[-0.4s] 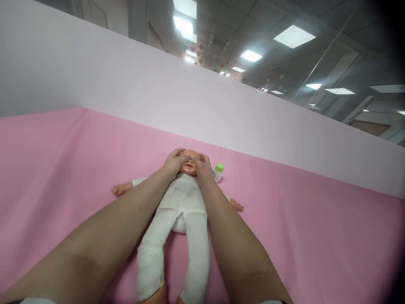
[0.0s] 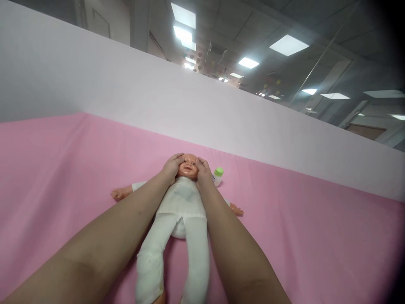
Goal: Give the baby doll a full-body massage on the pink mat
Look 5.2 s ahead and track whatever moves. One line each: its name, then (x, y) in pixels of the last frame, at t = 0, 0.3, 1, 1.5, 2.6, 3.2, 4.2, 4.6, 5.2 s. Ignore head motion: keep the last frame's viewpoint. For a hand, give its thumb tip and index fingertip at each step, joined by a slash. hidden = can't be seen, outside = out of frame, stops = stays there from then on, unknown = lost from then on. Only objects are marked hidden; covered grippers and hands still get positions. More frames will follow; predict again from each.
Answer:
left hand: (187, 158)/(185, 154) (184, 157)/(183, 154) (188, 159)/(186, 155) (185, 159)/(183, 154) (184, 159)/(182, 153) (190, 158)/(187, 155) (188, 170)/(184, 159) (189, 173)/(186, 166) (183, 165)/(185, 165)
right hand: (197, 159)/(198, 157) (197, 162)/(199, 156) (193, 159)/(198, 158) (197, 164)/(199, 157) (198, 164)/(199, 157) (194, 158)/(198, 157) (185, 176)/(201, 162) (188, 174)/(201, 161) (198, 169)/(199, 164)

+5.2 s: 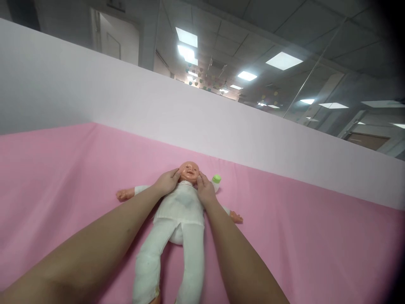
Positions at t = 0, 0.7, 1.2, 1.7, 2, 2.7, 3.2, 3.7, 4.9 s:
right hand: (197, 175)/(198, 170) (195, 176)/(197, 171) (190, 178)/(198, 171) (193, 177)/(197, 172) (201, 175)/(197, 173) (192, 178)/(198, 172) (201, 174)/(195, 175) (189, 178)/(196, 174) (189, 179)/(197, 175)

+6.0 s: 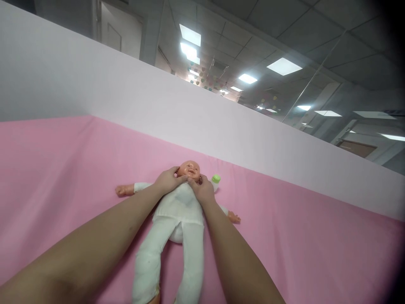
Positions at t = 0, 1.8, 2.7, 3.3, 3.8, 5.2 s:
left hand: (188, 176)/(182, 169) (219, 165)/(218, 172) (172, 165)/(183, 172) (153, 156)/(173, 161) (159, 160)/(177, 166) (145, 155)/(166, 160)
right hand: (190, 178)/(197, 176) (216, 184)/(214, 172) (170, 190)/(172, 169) (133, 225)/(151, 180) (151, 206)/(162, 178) (141, 221)/(146, 188)

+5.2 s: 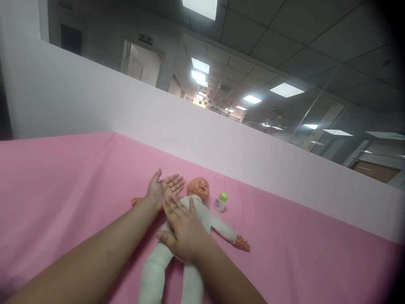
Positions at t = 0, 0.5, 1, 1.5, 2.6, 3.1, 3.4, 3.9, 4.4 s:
left hand: (162, 169)/(179, 174) (180, 178)/(198, 185) (165, 172)/(183, 177) (174, 175)/(194, 181) (177, 176)/(195, 183) (161, 170)/(178, 175) (175, 175)/(192, 180) (183, 179)/(189, 188) (187, 200)/(187, 205)
right hand: (159, 231)/(163, 200) (166, 221)/(177, 190) (155, 239)/(167, 200) (159, 228)/(173, 192) (167, 221)/(177, 190) (154, 244)/(161, 203) (157, 238)/(173, 193) (173, 215)/(172, 209) (188, 224)/(183, 219)

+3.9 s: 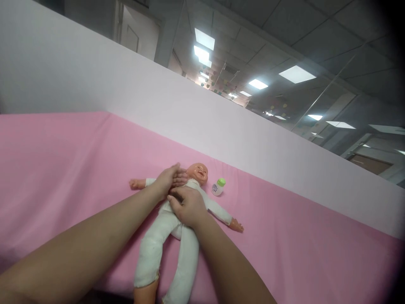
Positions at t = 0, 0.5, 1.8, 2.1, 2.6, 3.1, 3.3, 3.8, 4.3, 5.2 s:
baby doll in white clothes: (183, 209) (189, 205) (192, 205) (188, 207) (190, 206) (190, 207) (190, 207) (188, 207) (190, 208) (191, 205)
left hand: (181, 163)/(186, 172) (184, 184)/(183, 188) (202, 226)/(212, 213) (186, 190)/(185, 178) (184, 189)/(183, 180) (190, 194)/(190, 183) (202, 232)/(213, 217) (189, 191)/(190, 180) (185, 183)/(186, 183) (198, 203)/(202, 195)
right hand: (169, 197)/(168, 191) (184, 206)/(179, 200) (204, 192)/(200, 188) (203, 192)/(199, 188) (169, 262)/(163, 219) (197, 199)/(198, 184) (205, 191)/(203, 194) (206, 193)/(201, 190) (180, 224)/(175, 205) (206, 193)/(202, 192)

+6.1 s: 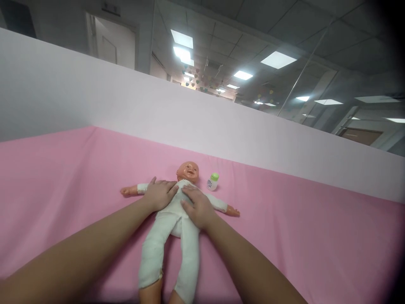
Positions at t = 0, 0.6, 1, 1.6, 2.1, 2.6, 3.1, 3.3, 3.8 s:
left hand: (177, 186)/(178, 184) (163, 191)/(161, 183) (144, 184)/(134, 185) (140, 174)/(138, 170) (140, 178)/(139, 172) stops
right hand: (181, 204)/(179, 191) (210, 201)/(213, 193) (224, 206)/(227, 206) (235, 191)/(234, 194) (233, 195)/(231, 192) (230, 194)/(231, 195) (231, 196)/(231, 192) (229, 197)/(232, 195) (231, 193)/(231, 194)

